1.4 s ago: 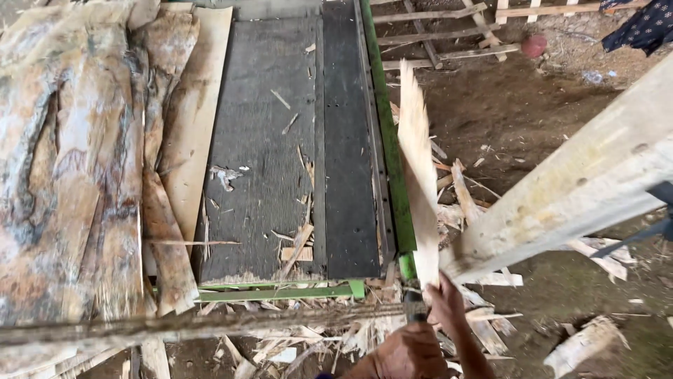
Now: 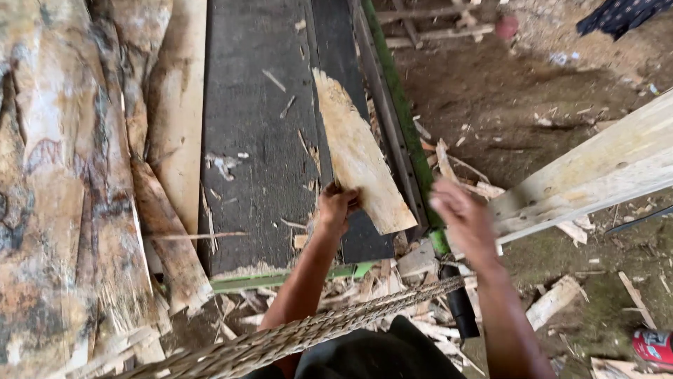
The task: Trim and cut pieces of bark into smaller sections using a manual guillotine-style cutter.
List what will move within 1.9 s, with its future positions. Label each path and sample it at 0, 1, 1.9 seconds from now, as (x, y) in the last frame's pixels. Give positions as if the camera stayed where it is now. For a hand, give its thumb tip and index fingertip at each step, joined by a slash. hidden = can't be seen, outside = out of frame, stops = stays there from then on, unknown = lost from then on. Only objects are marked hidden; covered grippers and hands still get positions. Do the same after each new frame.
green cutter blade arm with black handle: (408, 142) (399, 152) (396, 163)
right hand: (431, 203)/(434, 184) (435, 302)/(442, 272) (423, 296)/(430, 281)

